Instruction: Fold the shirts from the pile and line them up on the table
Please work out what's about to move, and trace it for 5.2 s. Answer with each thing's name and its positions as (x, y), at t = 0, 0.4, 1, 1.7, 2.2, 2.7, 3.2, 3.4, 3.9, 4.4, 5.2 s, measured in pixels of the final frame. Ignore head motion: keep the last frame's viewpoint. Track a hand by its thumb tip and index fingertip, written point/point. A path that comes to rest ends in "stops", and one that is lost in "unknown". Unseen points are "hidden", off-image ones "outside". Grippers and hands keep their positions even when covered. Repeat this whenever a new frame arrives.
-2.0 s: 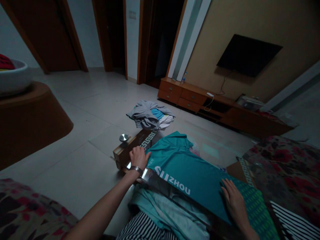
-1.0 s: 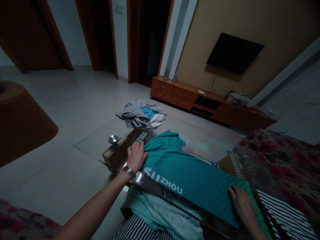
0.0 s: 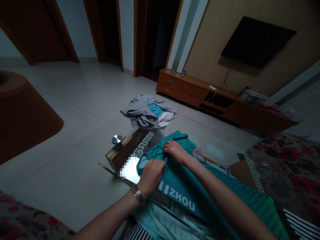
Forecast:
left hand: (164, 167)/(164, 171) (164, 176)/(164, 175) (155, 172)/(152, 174) (156, 153)/(160, 155) (144, 170)/(147, 168) (136, 164)/(143, 157) (154, 154)/(157, 148) (161, 152)/(163, 145) (156, 142)/(157, 142) (156, 143)/(154, 143) (157, 138)/(154, 139)
right hand: (168, 153)/(164, 155) (157, 146)/(155, 146) (155, 142)/(154, 142) (161, 155)/(156, 154) (147, 153)/(145, 151) (157, 142)/(155, 141) (179, 141)/(169, 137) (174, 144)/(165, 142) (182, 136)/(182, 135) (174, 133)/(176, 129) (183, 129)/(183, 131)

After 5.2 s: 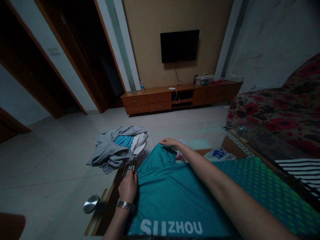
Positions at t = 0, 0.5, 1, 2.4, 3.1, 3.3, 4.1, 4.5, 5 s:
teal SUZHOU T-shirt: (202, 193) (201, 190) (200, 189) (203, 193) (202, 193) (203, 194) (201, 201) (188, 198) (189, 203)
left hand: (135, 174)/(135, 176) (139, 174)/(139, 169) (183, 192)/(182, 174) (194, 220)/(193, 192) (151, 184)/(147, 172) (150, 185)/(147, 172) (154, 204)/(153, 187) (154, 210)/(153, 189) (154, 210)/(152, 190)
right hand: (160, 146)/(162, 147) (167, 146)/(170, 146) (170, 149)/(170, 151) (168, 156)/(164, 153) (164, 170)/(162, 161) (188, 167)/(185, 157) (255, 177)/(250, 172) (160, 155)/(162, 148) (154, 155)/(152, 155)

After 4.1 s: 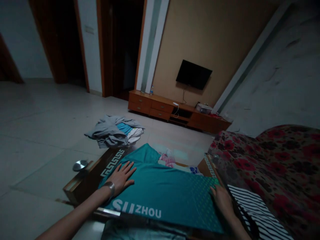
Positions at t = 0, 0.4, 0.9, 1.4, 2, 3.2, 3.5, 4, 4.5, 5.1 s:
teal SUZHOU T-shirt: (167, 191) (159, 185) (159, 187) (168, 195) (172, 199) (174, 198) (174, 199) (174, 198) (175, 198) (176, 196)
left hand: (134, 181)/(137, 169) (133, 183)/(137, 169) (133, 183)/(136, 170) (130, 182)/(130, 176) (126, 180)/(129, 172) (122, 167)/(125, 158) (129, 176)/(132, 171) (137, 191)/(136, 195) (122, 176)/(124, 175) (117, 166)/(122, 163)
right hand: (210, 187)/(208, 184) (149, 150)/(152, 145) (145, 147)/(144, 147) (150, 194)/(145, 198) (156, 170)/(150, 171) (157, 173)/(155, 166) (159, 177)/(157, 171) (159, 172)/(159, 169) (157, 174)/(157, 169) (133, 179)/(128, 173)

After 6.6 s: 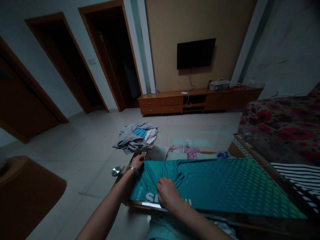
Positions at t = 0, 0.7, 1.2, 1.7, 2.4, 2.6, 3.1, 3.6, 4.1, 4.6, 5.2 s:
teal SUZHOU T-shirt: (203, 185) (198, 181) stops
left hand: (142, 162)/(145, 161) (169, 186)/(174, 175) (166, 189)/(171, 182) (163, 183)/(163, 186) (161, 188)/(161, 190) (156, 177)/(155, 179) (150, 161)/(149, 162) (148, 161)/(147, 162) (151, 163)/(150, 163) (154, 172)/(154, 173) (161, 187)/(166, 186)
right hand: (160, 192)/(158, 192) (178, 158)/(175, 155) (183, 155)/(180, 153) (180, 168)/(178, 164) (187, 169)/(183, 170) (188, 164)/(183, 164) (178, 157)/(176, 157) (180, 157)/(177, 158) (181, 158)/(178, 158) (181, 159)/(179, 160) (182, 169)/(179, 163)

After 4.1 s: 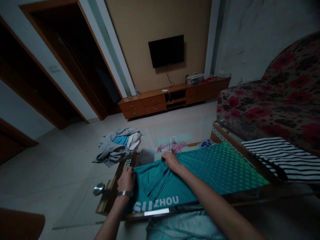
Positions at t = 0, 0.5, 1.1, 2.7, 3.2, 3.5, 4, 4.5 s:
left hand: (134, 173)/(134, 172) (138, 181)/(139, 182) (146, 195)/(151, 193) (167, 167)/(167, 159) (166, 164)/(164, 157) (168, 167)/(166, 159) stops
right hand: (164, 159)/(162, 160) (164, 160)/(163, 161) (165, 171)/(163, 165) (181, 162)/(178, 159) (166, 157)/(166, 157) (171, 160)/(168, 157) (194, 153)/(192, 146) (230, 143)/(228, 138)

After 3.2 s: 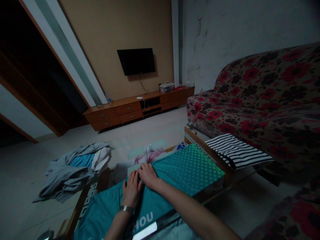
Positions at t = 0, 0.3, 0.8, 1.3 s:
right hand: (140, 173)/(140, 173) (145, 175)/(142, 172) (168, 161)/(166, 155) (197, 146)/(195, 142)

